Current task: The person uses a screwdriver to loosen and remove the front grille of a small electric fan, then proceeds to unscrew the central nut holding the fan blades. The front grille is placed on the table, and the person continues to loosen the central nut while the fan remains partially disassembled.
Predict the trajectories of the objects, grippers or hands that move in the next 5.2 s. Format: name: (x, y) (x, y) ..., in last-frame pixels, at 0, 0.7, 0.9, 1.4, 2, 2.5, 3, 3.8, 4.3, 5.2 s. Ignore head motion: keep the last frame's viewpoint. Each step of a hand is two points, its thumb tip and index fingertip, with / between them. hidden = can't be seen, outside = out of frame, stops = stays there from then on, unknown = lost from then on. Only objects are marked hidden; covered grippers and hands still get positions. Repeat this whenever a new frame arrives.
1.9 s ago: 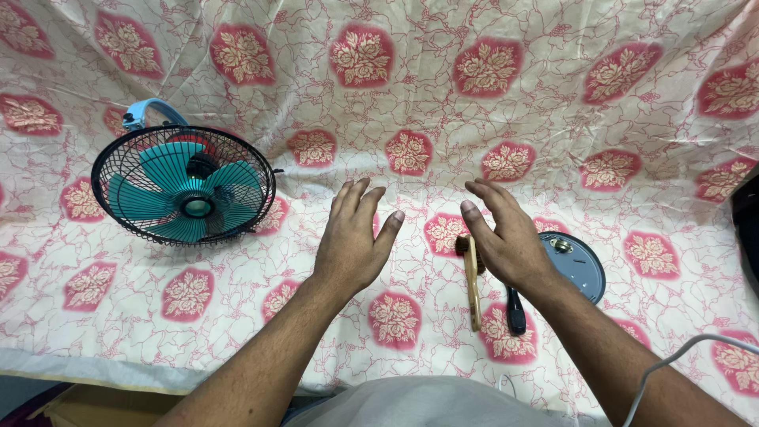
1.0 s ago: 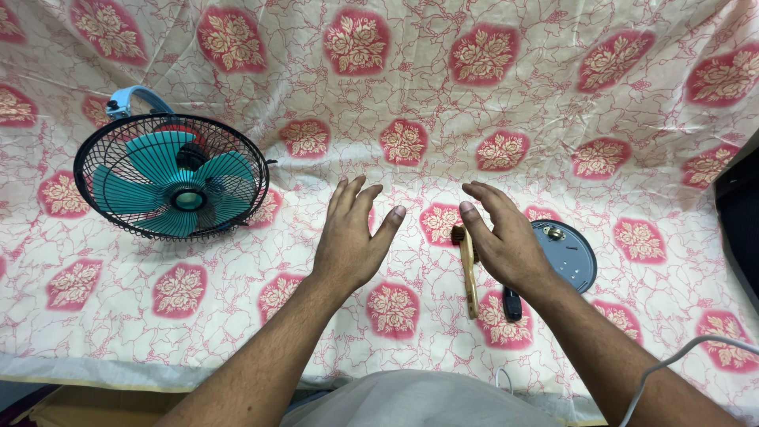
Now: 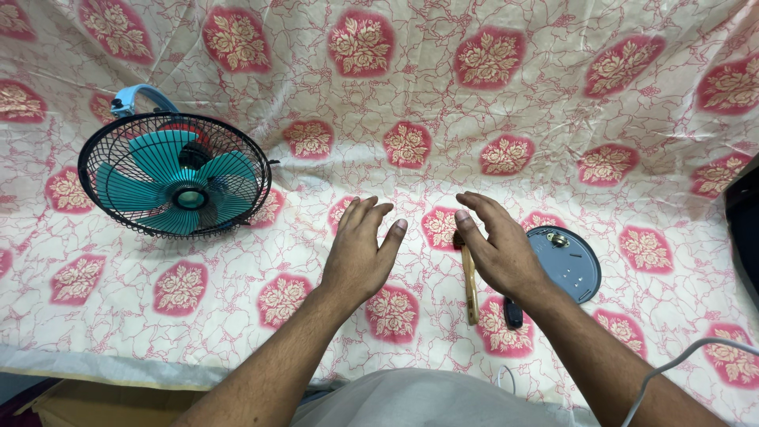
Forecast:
small teal electric fan with black grille: (177, 170) (177, 170) (177, 170) (177, 170) (177, 170) (177, 170) (177, 170) (155, 189) (158, 192) (254, 201)
black-handled screwdriver: (511, 305) (511, 305) (512, 299) (512, 287) (508, 290) (481, 287) (394, 287) (308, 266) (317, 274) (403, 259)
left hand: (401, 224)/(385, 208) (433, 236)/(416, 220) (450, 267)/(433, 247) (457, 329)/(445, 316) (449, 375)/(432, 354) (427, 258)/(435, 266) (348, 237)/(350, 245) (98, 110)/(78, 125) (93, 113)/(78, 125) (211, 108)/(204, 135)
right hand: (461, 213)/(462, 198) (481, 227)/(479, 210) (488, 257)/(486, 240) (504, 320)/(510, 313) (502, 334)/(522, 325) (507, 338)/(491, 309) (418, 321)/(409, 309) (339, 289)/(333, 291) (345, 294)/(340, 297) (428, 281)/(420, 284)

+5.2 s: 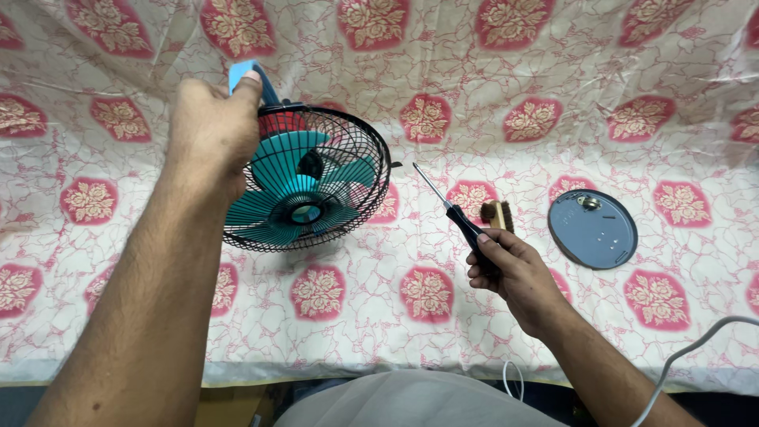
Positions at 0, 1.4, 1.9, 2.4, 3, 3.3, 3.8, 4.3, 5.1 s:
small teal electric fan with black grille: (299, 172) (416, 193) (411, 190) (414, 190) (409, 191) (406, 189) (401, 186) (403, 191) (412, 189)
black-handled screwdriver: (458, 217) (544, 193) (536, 168) (512, 156) (522, 184) (529, 183) (524, 180) (498, 177) (494, 180)
left hand: (252, 72)/(247, 104) (396, 90)/(399, 138) (381, 105)/(393, 135) (394, 142)/(380, 104) (416, 109)/(396, 134) (398, 111)/(389, 129) (379, 115)/(388, 120) (377, 121)/(363, 133) (409, 140)/(395, 113)
right hand: (485, 238)/(475, 243) (576, 221)/(559, 223) (577, 196)/(559, 192) (555, 183)/(542, 161) (563, 214)/(549, 195) (571, 216)/(557, 195) (564, 208)/(550, 188) (540, 203)/(525, 181) (539, 206)/(524, 185)

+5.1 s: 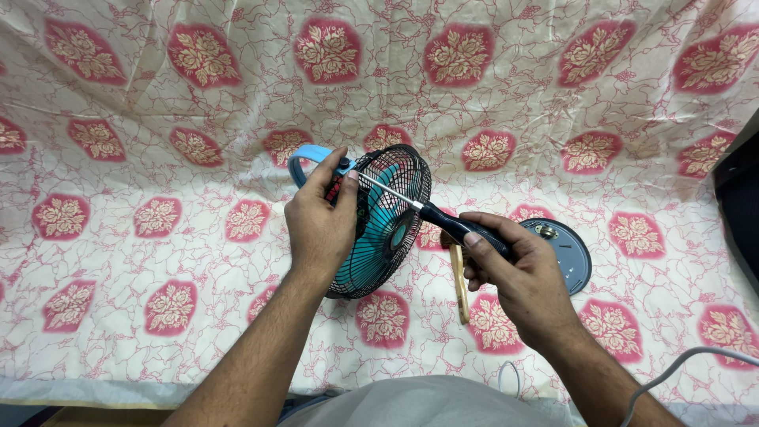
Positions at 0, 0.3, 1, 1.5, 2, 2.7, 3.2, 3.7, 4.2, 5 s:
black-handled screwdriver: (433, 215) (434, 213) (451, 197) (443, 203) (456, 198) (424, 225) (462, 181) (454, 149) (448, 172) (443, 192)
left hand: (354, 176)/(342, 150) (354, 176)/(342, 148) (381, 188)/(338, 147) (388, 201)/(345, 142) (373, 216)/(365, 155) (381, 220)/(375, 159) (378, 220)/(374, 160) (375, 223)/(374, 158) (367, 234)/(381, 169) (364, 243)/(387, 178)
right hand: (472, 240)/(462, 220) (472, 238)/(460, 221) (484, 222)/(478, 201) (477, 226)/(470, 205) (493, 221)/(485, 203) (441, 247)/(437, 264) (483, 206)/(468, 182) (472, 146)/(479, 146) (463, 163)/(465, 185) (451, 181)/(460, 206)

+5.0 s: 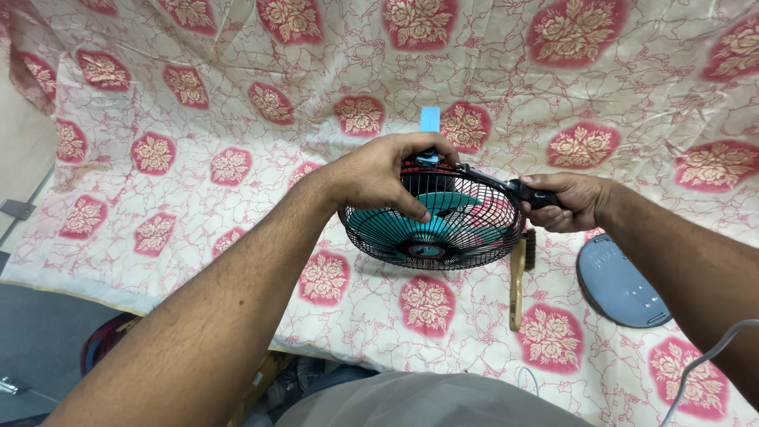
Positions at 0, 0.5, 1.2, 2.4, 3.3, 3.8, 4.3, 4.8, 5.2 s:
small teal electric fan with black grille: (429, 211) (430, 210) (435, 210) (453, 199) (439, 202) stops
black-handled screwdriver: (512, 189) (545, 159) (507, 213) (496, 325) (468, 237) (477, 285) (473, 303) (468, 307) (466, 310)
left hand: (424, 224)/(460, 161) (427, 219)/(456, 160) (441, 209)/(462, 157) (479, 184)/(469, 123) (478, 187)/(452, 129) (483, 181)/(452, 127) stops
right hand: (524, 178)/(529, 207) (571, 177)/(553, 185) (525, 237)/(514, 242) (504, 347)/(503, 332) (493, 253)/(482, 230) (500, 303)/(490, 292) (500, 320)/(481, 312) (498, 323)/(479, 318) (493, 326)/(484, 336)

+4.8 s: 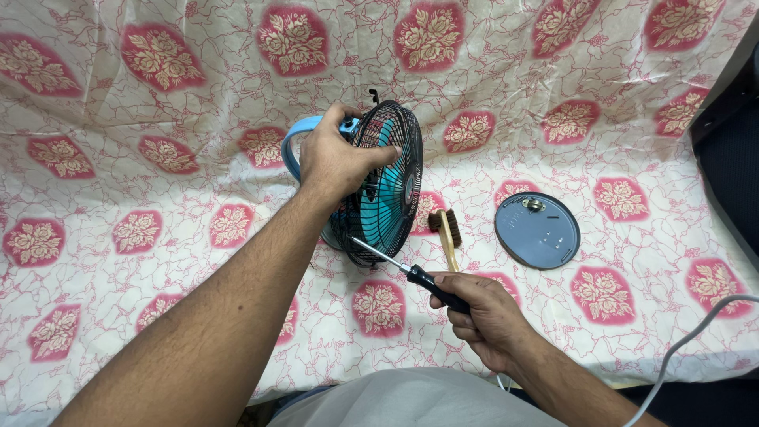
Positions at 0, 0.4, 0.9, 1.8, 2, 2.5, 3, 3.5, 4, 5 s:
black-handled screwdriver: (417, 275) (416, 279) (411, 282) (414, 286) (416, 285) (410, 293) (404, 282) (409, 286) (405, 292) (415, 289)
right hand: (446, 280)/(430, 282) (443, 284)/(438, 296) (441, 293)/(436, 308) (441, 295)/(440, 306) (445, 293)/(436, 305) (416, 280)/(401, 289) (406, 265)/(391, 287) (403, 270)/(399, 295) (402, 275)/(396, 300) (408, 270)/(403, 295)

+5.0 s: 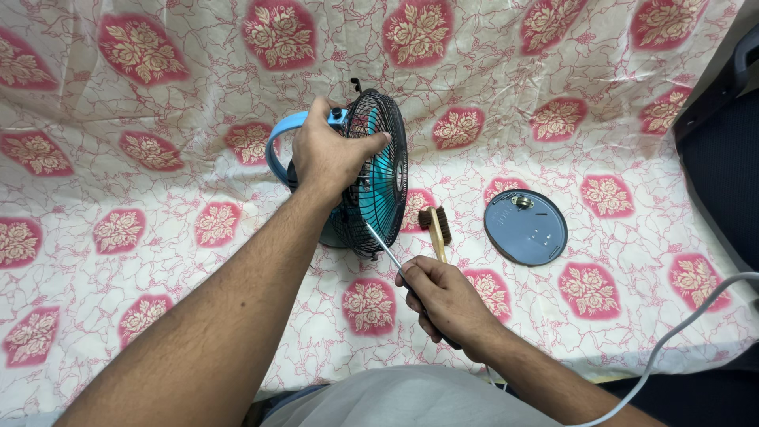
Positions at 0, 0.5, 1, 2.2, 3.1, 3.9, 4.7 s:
black-handled screwdriver: (410, 283) (400, 276) (435, 258) (415, 199) (398, 265) (452, 270) (419, 227)
left hand: (385, 142)/(341, 119) (397, 147)/(344, 117) (381, 159)/(357, 103) (376, 151)/(354, 135) (373, 154)/(359, 163) (371, 152)/(357, 164) (368, 166)/(356, 172)
right hand: (404, 265)/(399, 289) (385, 279)/(388, 291) (423, 266)/(426, 277) (396, 204)/(401, 203) (398, 265)/(385, 275) (444, 252)/(435, 262) (408, 197)/(409, 215)

